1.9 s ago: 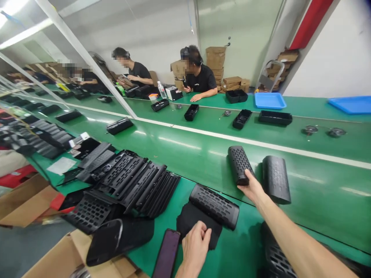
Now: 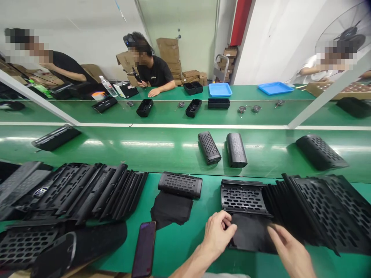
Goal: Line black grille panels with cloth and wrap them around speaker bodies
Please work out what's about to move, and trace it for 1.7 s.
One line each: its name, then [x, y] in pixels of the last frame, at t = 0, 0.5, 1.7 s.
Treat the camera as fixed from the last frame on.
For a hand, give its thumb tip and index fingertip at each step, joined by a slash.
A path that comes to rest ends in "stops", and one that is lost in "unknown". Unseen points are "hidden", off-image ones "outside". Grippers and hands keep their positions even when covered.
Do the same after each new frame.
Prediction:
black lining cloth: [252, 232] [249, 232] [243, 235]
black grille panel: [254, 238] [250, 236] [244, 238]
left hand: [231, 229]/[231, 226] [229, 227]/[224, 227] [221, 223]/[219, 229]
right hand: [269, 230]/[269, 229] [268, 230]/[272, 226] [260, 225]/[265, 229]

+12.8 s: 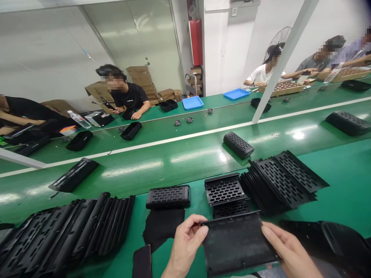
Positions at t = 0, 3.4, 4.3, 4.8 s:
smooth black speaker body: [330, 244] hidden [141, 237] [124, 273]

